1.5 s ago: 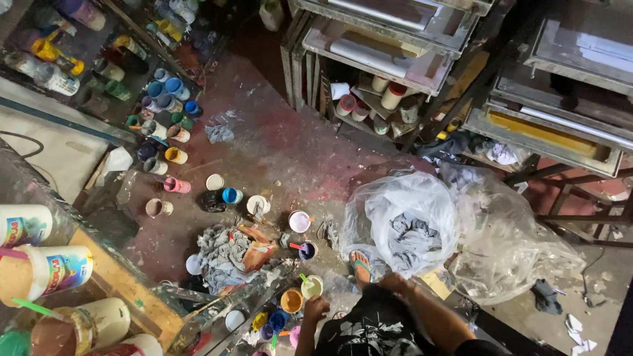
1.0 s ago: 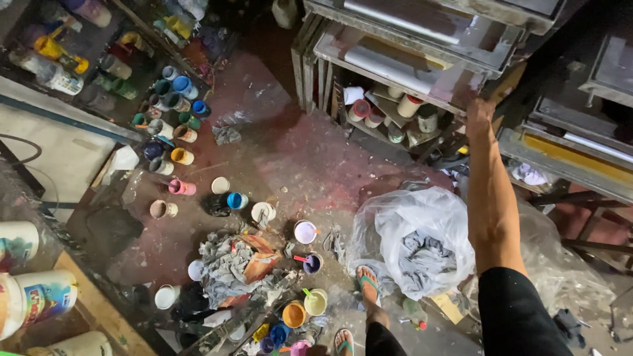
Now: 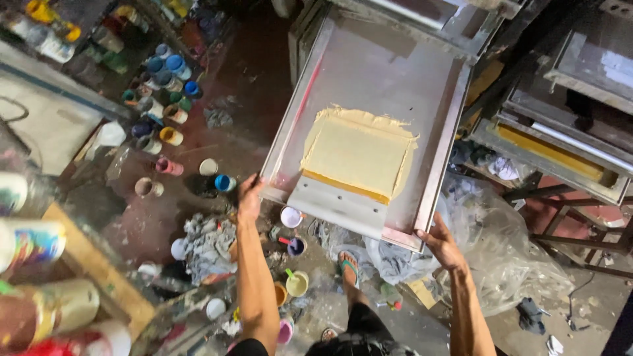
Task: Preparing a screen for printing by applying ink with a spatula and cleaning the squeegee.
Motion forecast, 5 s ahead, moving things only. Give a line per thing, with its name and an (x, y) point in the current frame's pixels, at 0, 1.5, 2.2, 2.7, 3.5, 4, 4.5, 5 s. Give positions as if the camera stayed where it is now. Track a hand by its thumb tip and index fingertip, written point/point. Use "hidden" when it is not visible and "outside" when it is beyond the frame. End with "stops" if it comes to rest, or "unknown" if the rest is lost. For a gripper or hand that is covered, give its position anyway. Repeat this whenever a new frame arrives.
metal screen printing frame: (371, 124) outside outside outside (323, 195) (257, 121) (251, 114) (263, 128)
metal-handled squeegee: (339, 204) outside outside outside (380, 267) (320, 167) (299, 147) (300, 154)
left hand: (265, 177)/(263, 170) outside outside outside (303, 274)/(292, 282) (270, 198)/(264, 196) (271, 176)/(267, 182) (278, 176)/(274, 182)
right hand: (416, 231)/(421, 206) outside outside outside (416, 200)/(425, 206) (327, 102)/(335, 86) (303, 105)/(317, 108) (303, 124)/(314, 123)

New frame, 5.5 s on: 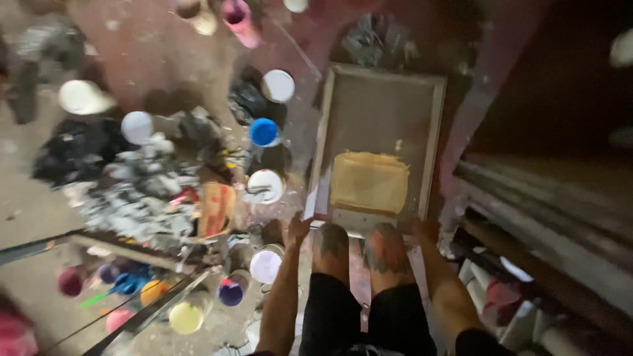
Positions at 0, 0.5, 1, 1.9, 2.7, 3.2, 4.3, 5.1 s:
metal screen printing frame: (378, 150) (348, 173) stops
metal-handled squeegee: (364, 220) (350, 229) stops
white tub of tan ink: hidden hidden hidden hidden (335, 143) (302, 138) (307, 137) (315, 147)
pink-handled spatula: hidden outside outside (413, 183) (377, 136) (349, 118) (378, 156) (387, 134)
left hand: (316, 220)/(306, 214) outside outside outside/(111, 158) (338, 166)/(318, 124) (317, 154)/(289, 121) (321, 153)/(294, 130) (331, 163)/(304, 137)
right hand: (409, 216)/(418, 220) (379, 307)/(375, 283) unknown

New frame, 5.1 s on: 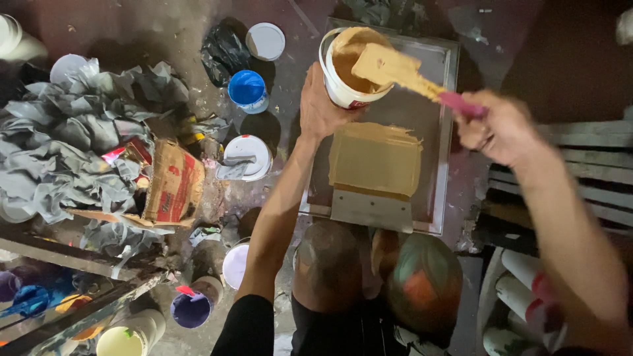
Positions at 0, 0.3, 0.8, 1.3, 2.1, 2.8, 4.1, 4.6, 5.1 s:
white tub of tan ink: (357, 67) (356, 66) (354, 73) (344, 75) (347, 76) (342, 74) (338, 80) (337, 73) (344, 77)
pink-handled spatula: (423, 87) (409, 101) (409, 104) (407, 118) (404, 114) (409, 124) (394, 125) (427, 128) (396, 120)
left hand: (367, 107)/(333, 66) (359, 105)/(328, 71) (358, 111)/(328, 79) (352, 110)/(318, 80) (356, 109)/(322, 73) (352, 109)/(316, 71) (350, 115)/(313, 90) (349, 111)/(315, 78) (355, 117)/(319, 77)
right hand: (469, 101)/(452, 106) (446, 120)/(443, 135) (442, 123)/(436, 140) (438, 134)/(436, 155) (437, 132)/(428, 142) (445, 143)/(446, 163) (424, 155)/(432, 163) (454, 163)/(456, 168) (431, 142)/(429, 162)

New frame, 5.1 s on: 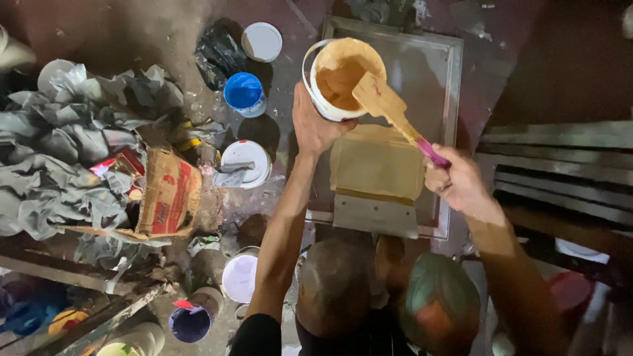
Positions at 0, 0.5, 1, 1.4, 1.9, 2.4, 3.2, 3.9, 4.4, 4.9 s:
white tub of tan ink: (346, 79) (341, 74) (313, 82) (327, 84) (327, 90) (316, 92) (310, 96) (315, 101) (366, 106) (368, 102)
pink-handled spatula: (401, 123) (424, 141) (437, 209) (428, 217) (433, 178) (450, 148) (411, 137) (376, 140) (435, 135) (416, 147)
left hand: (358, 121)/(319, 79) (352, 115)/(314, 77) (343, 110)/(290, 76) (351, 117)/(306, 81) (349, 124)/(304, 86) (339, 125)/(292, 87) (332, 130)/(281, 90) (335, 134)/(297, 94) (370, 134)/(355, 107) (373, 135)/(343, 98)
right hand: (439, 145)/(436, 166) (457, 164)/(453, 176) (448, 223)/(455, 243) (435, 233)/(443, 238) (438, 193)/(444, 205) (477, 149)/(487, 159) (422, 140)/(432, 145) (395, 162)/(395, 154) (463, 169)/(457, 179) (446, 169)/(443, 186)

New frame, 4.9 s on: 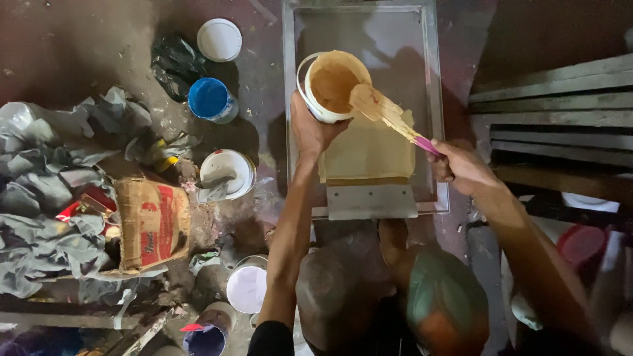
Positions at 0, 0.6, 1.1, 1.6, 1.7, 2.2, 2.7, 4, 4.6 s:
white tub of tan ink: (336, 87) (293, 82) (275, 92) (275, 92) (273, 93) (264, 99) (264, 102) (324, 89) (279, 76)
pink-handled spatula: (398, 124) (435, 108) (440, 98) (424, 98) (418, 101) (374, 104) (353, 107) (389, 127) (363, 182)
left hand: (349, 122)/(309, 88) (321, 113)/(264, 82) (305, 116)/(255, 91) (303, 115)/(254, 92) (302, 116)/(252, 93) (294, 126)/(241, 101) (297, 131)/(242, 101) (339, 121)/(300, 91) (312, 104)/(263, 82)
right hand: (432, 142)/(432, 160) (451, 117)/(465, 127) (459, 94)/(476, 100) (457, 97)/(458, 103) (447, 102)/(444, 102) (399, 101)/(412, 101) (372, 106)/(377, 110) (424, 142)/(427, 159) (375, 191)/(385, 196)

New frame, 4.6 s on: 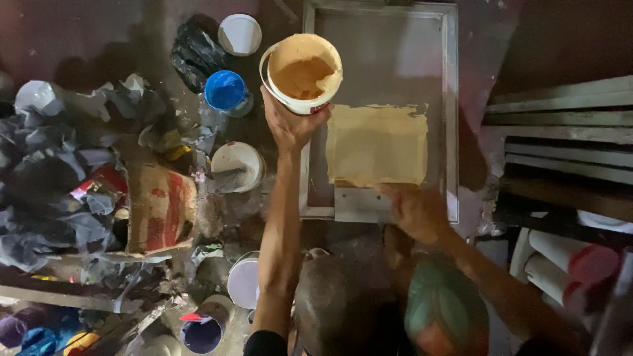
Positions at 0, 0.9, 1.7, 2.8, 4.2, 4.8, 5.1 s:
white tub of tan ink: (303, 73) (302, 78) (304, 84) (287, 93) (328, 87) (296, 89) (286, 83)
pink-handled spatula: (376, 186) (355, 189) (340, 180) (342, 131) (404, 140) (445, 191) (437, 189)
left hand: (332, 103)/(286, 77) (331, 108)/(282, 79) (330, 115)/(281, 81) (317, 124)/(267, 91) (350, 121)/(304, 92) (327, 119)/(273, 86) (319, 114)/(263, 83)
right hand: (388, 196)/(397, 202) (364, 202)/(373, 201) (347, 200)/(351, 200) (345, 148)/(348, 156) (434, 154)/(435, 167) (461, 216)/(471, 221) (446, 202)/(448, 210)

